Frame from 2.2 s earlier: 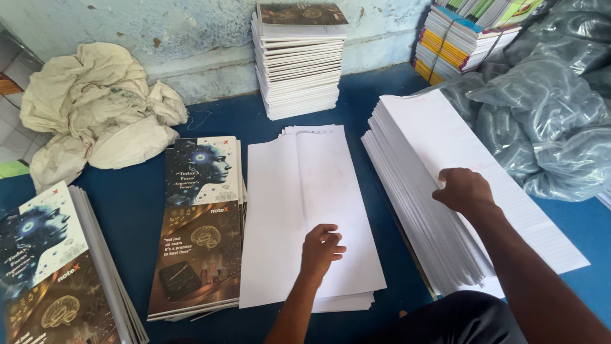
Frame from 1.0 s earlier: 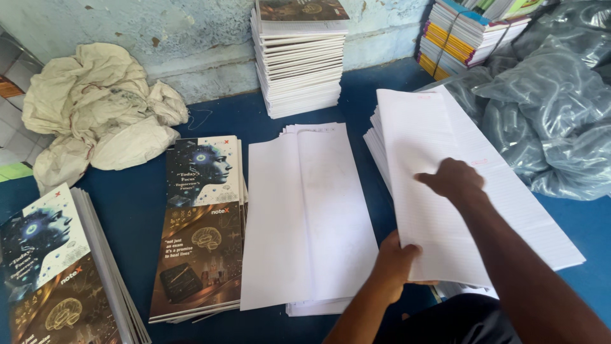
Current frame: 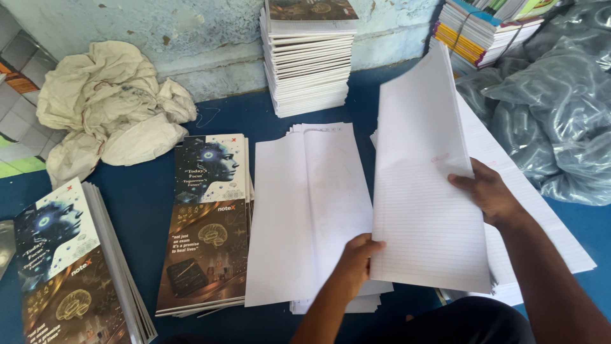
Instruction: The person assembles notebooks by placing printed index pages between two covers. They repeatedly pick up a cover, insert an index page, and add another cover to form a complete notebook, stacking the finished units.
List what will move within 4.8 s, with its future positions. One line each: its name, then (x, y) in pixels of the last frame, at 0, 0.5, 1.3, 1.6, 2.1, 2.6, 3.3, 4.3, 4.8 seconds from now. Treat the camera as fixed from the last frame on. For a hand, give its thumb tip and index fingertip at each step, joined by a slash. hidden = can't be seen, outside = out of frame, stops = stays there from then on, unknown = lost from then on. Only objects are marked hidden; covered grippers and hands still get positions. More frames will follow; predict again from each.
folded bundle of ruled paper: (427, 177) (371, 190) (341, 204) (339, 205) (335, 205) (353, 203) hidden hidden hidden
folded index sheet: (310, 215) (292, 219) (282, 220) (282, 218) (280, 209) (317, 205) (322, 202) stops
left hand: (383, 242)/(382, 241) (283, 248)/(276, 251) (247, 281)/(227, 267) (251, 277)/(235, 261) (260, 258)/(259, 241) (299, 239)/(302, 237) (282, 210)/(289, 213) (283, 198)/(292, 202) (289, 198)/(297, 204)
right hand: (450, 178)/(449, 162) (391, 187)/(393, 167) (359, 203)/(361, 190) (357, 203)/(359, 191) (352, 203)/(355, 191) (350, 209)/(353, 197) (351, 209)/(352, 195) (349, 210)/(349, 194) (346, 211)/(346, 196)

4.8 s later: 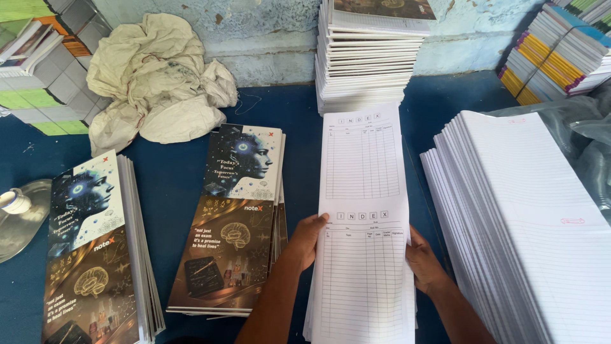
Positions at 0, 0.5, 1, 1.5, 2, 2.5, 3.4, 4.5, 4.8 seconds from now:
folded index sheet: (364, 222) (363, 226) (362, 237) (364, 238) (359, 236) (355, 237) (352, 227) (358, 222) (359, 223)
left hand: (327, 214)/(333, 219) (337, 221)/(338, 221) (335, 230)/(337, 231) (334, 261)/(338, 268) (293, 291)/(328, 288) (331, 312)/(340, 296) (342, 295)/(338, 293) (315, 294)/(317, 307) (323, 302)/(319, 310)
right hand: (390, 240)/(390, 220) (387, 245)/(392, 226) (384, 247)/(387, 243) (385, 244)/(388, 242) (383, 245)/(383, 241) (379, 245)/(380, 240) (377, 249)/(379, 256) (380, 255)/(384, 242) (382, 254)/(386, 240)

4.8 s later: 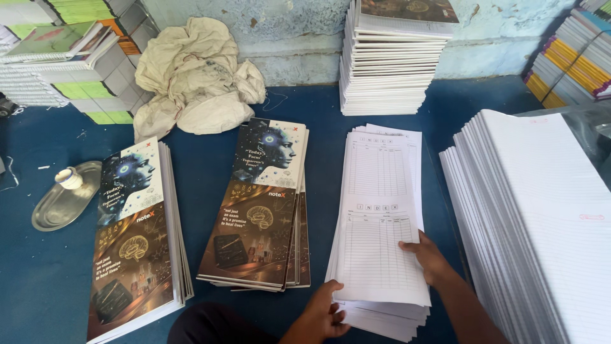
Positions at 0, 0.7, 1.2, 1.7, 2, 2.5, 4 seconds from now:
folded index sheet: (378, 214) (384, 214) (387, 214) (388, 215) (388, 213) (387, 215) (324, 182)
printed noteX notebook cover: (257, 199) (257, 198) (263, 199) (273, 197) (275, 195) (275, 193) (280, 192)
left hand: (340, 286)/(336, 294) (290, 260)/(267, 237) (298, 239)/(290, 243) (298, 225)/(292, 233) (286, 209)/(281, 215) (262, 200)/(259, 207) (264, 194)/(251, 192)
right hand: (399, 243)/(403, 232) (405, 244)/(407, 230) (408, 244)/(410, 229) (410, 246)/(414, 230) (410, 243)/(414, 227) (408, 244)/(414, 227) (323, 213)/(330, 196)

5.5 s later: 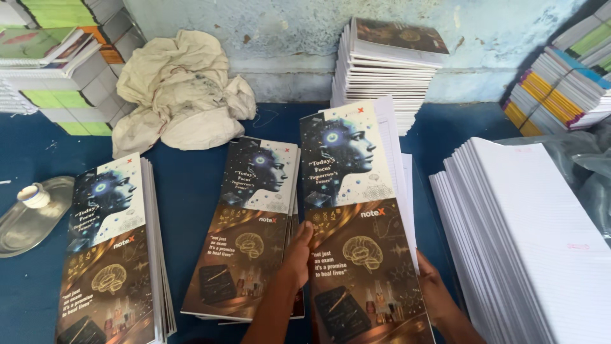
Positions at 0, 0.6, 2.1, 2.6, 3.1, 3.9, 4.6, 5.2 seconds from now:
folded index sheet: (394, 167) (411, 163) hidden hidden hidden hidden hidden hidden
printed noteX notebook cover: (357, 222) (372, 224) (370, 223) (369, 228) (364, 240) (362, 245) (362, 245) (352, 246)
left hand: (309, 221)/(311, 219) (321, 223)/(327, 221) (332, 223)/(335, 221) (345, 241)/(332, 227) (346, 247)/(335, 234) (346, 249)/(338, 237) (301, 291)/(333, 299) (346, 317)/(338, 311)
right hand: (421, 263)/(401, 246) (434, 268)/(411, 256) (415, 279)/(406, 269) (423, 280)/(415, 276) (394, 289)/(393, 270) (388, 276)/(385, 274) (385, 274)/(385, 262) (375, 274)/(377, 263)

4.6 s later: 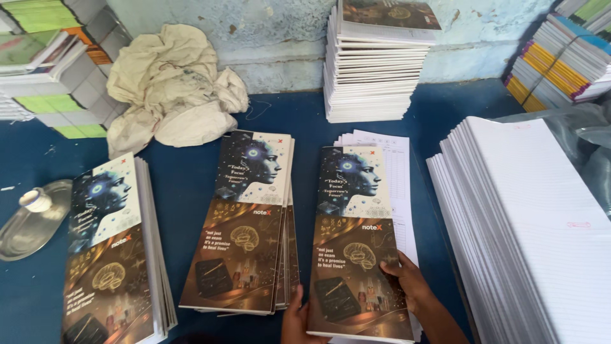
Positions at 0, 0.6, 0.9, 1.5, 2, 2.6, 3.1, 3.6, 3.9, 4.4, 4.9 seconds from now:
printed noteX notebook cover: (356, 234) (346, 235) (338, 235) (323, 219) (262, 196) (176, 190) (111, 209) (94, 239) (106, 247) stops
left hand: (296, 283)/(329, 289) (340, 307)/(334, 302) (334, 309)/(323, 298) (308, 291)/(303, 286) (248, 274)/(242, 268) (158, 280)/(150, 270) (100, 302)/(91, 293) (85, 328)/(78, 321) (99, 330)/(97, 324) (108, 330)/(111, 326) (108, 338)/outside
right hand: (380, 262)/(380, 250) (370, 263)/(373, 252) (363, 265)/(367, 255) (377, 249)/(360, 249) (365, 238)/(356, 237) (201, 229)/(213, 212) (133, 257)/(149, 227) (121, 279)/(129, 249) (136, 284)/(144, 255) (142, 288)/(146, 260) (136, 286)/(155, 266)

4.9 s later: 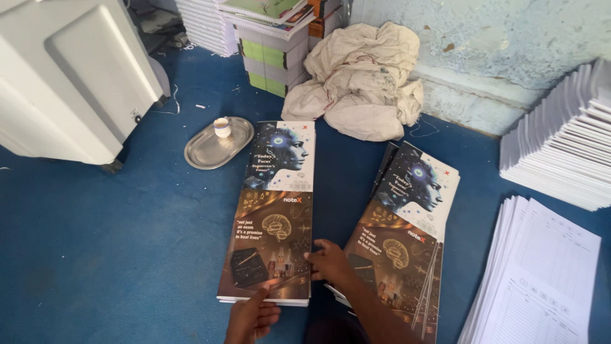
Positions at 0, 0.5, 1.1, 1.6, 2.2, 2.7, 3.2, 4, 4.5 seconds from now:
folded index sheet: (544, 291) (544, 291) (544, 291) (544, 291) (544, 291) (544, 291) (544, 291) (554, 314) (546, 311)
left hand: (268, 285)/(272, 307) (262, 287)/(265, 310) (306, 254)/(313, 280) (432, 273)/(431, 297) outside/(497, 317) outside outside outside outside
right hand: (306, 254)/(316, 241) (355, 245)/(351, 238) (434, 276)/(429, 264) (504, 326)/(494, 311) outside outside outside outside outside

